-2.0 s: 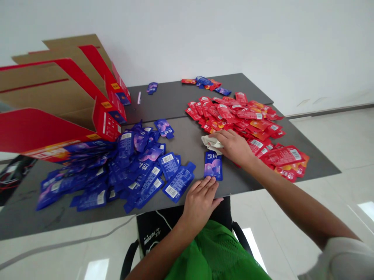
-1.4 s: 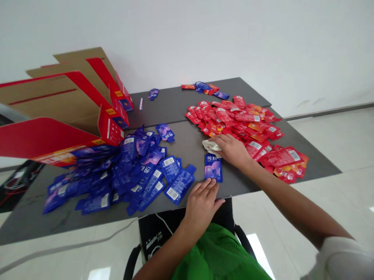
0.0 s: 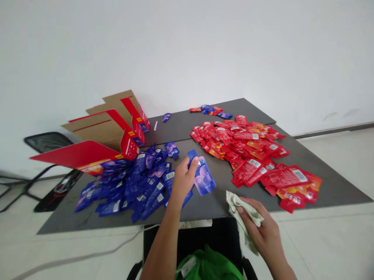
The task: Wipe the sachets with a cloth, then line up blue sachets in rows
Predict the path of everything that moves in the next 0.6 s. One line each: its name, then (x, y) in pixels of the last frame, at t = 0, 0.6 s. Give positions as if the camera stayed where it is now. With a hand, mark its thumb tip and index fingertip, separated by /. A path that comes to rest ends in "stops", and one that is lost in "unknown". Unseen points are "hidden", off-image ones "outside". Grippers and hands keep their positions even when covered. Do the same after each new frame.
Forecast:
blue sachet: (202, 174) (168, 147)
left hand: (195, 158)/(194, 168) (162, 146)/(163, 147)

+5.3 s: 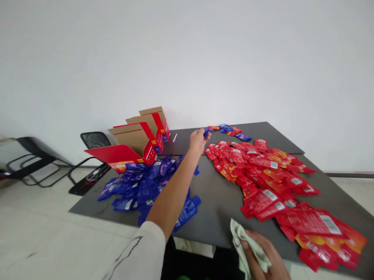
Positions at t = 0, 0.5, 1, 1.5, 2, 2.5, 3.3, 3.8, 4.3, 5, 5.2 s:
white cloth: (247, 246) (248, 248) (256, 258) (259, 264) (228, 202) (214, 192) (214, 185) (214, 205) (227, 197) (250, 243) (251, 243)
blue sachet: (207, 132) (215, 212) (215, 210) (216, 207) (217, 204) (218, 207) (218, 205) (218, 203) (216, 199) (220, 208) (215, 206)
left hand: (204, 129)/(206, 130) (218, 209)/(213, 209) (219, 218)/(213, 217) (218, 241)/(217, 230) (229, 254)/(227, 233) (225, 248)/(227, 233) (226, 249)/(227, 233) (226, 250)/(228, 233) (225, 225)/(224, 215) (223, 202)/(216, 181) (218, 194)/(218, 193)
right hand: (243, 247)/(243, 234) (245, 242)/(247, 230) (254, 249)/(260, 238) (255, 252)/(261, 241) (226, 205)/(226, 194) (217, 193)/(212, 185) (215, 187)/(213, 179) (215, 209)/(210, 198) (225, 199)/(226, 188) (247, 234)/(252, 227) (247, 235)/(253, 228)

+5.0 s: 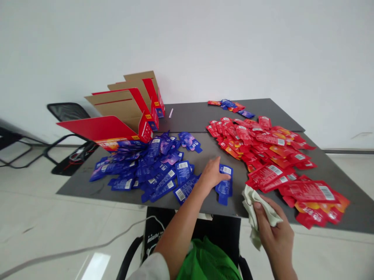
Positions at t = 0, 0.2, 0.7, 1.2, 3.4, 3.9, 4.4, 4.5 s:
blue sachet: (224, 183) (221, 181) (191, 139) (187, 141) hidden hidden (187, 142) (187, 142)
blue sachet: (247, 114) (247, 114) (247, 114) (247, 114) (246, 116) (261, 93) (290, 106) (298, 140)
left hand: (228, 178)/(221, 158) (224, 171)/(223, 169) (190, 129)/(191, 131) (187, 132)/(184, 135) (245, 117)/(245, 115) (259, 98)/(255, 97) (304, 99)/(296, 110) (320, 136)/(304, 144)

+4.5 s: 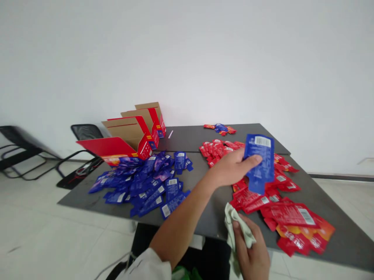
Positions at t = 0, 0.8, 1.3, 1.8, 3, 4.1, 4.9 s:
white cloth: (236, 232) (241, 225) (241, 225) (242, 220) (207, 200) (203, 210) (230, 219)
blue sachet: (259, 161) (198, 220) (200, 214) (203, 210) (202, 210) (202, 206) (199, 205)
left hand: (264, 158)/(261, 164) (205, 215)/(199, 195) (204, 228)/(202, 208) (208, 250)/(216, 237) (203, 244)/(211, 241) (202, 240)/(210, 241) (210, 214)/(209, 200)
right hand: (236, 227)/(237, 217) (244, 222)/(251, 216) (241, 220)/(248, 215) (238, 212)/(244, 205) (207, 204)/(203, 193) (207, 214)/(201, 200) (227, 217)/(230, 207)

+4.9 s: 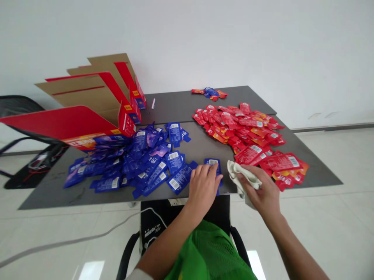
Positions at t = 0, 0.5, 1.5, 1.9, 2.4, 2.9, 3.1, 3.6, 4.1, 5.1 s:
white cloth: (242, 177) (244, 192) (246, 190) (248, 192) (248, 190) (236, 172) (208, 181) (218, 157) (213, 155) (211, 180)
blue sachet: (213, 172) (214, 173) (219, 161) (213, 174) (211, 170) (211, 175) (213, 169) (211, 175) (211, 174) (212, 169)
left hand: (220, 177)/(217, 166) (221, 173)/(212, 158) (224, 165)/(229, 164) (212, 191)/(218, 197) (226, 195)/(222, 183) (211, 200)/(216, 192) (210, 198)/(214, 193) (210, 196)/(215, 194) stops
right hand: (239, 177)/(240, 167) (242, 188)/(243, 180) (245, 186)/(245, 179) (248, 187)/(247, 180) (248, 186)/(249, 180) (234, 176)/(234, 165) (212, 182)/(206, 173) (218, 163)/(215, 151) (216, 159)/(212, 150) (212, 182)/(208, 171)

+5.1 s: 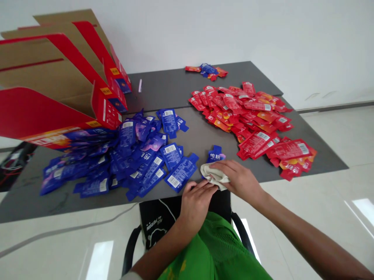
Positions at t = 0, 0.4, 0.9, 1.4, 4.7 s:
white cloth: (214, 174) (225, 143) (244, 177) (245, 176) (243, 179)
blue sachet: (215, 162) (214, 168) (217, 161) (216, 152) (188, 124)
left hand: (214, 190)/(219, 189) (219, 189)/(221, 186) (225, 172)/(213, 158) (217, 160)/(215, 163) (174, 122)/(174, 125)
right hand: (216, 177)/(211, 165) (225, 145)/(223, 134) (242, 175)/(243, 166) (243, 174)/(244, 166) (241, 178)/(241, 168)

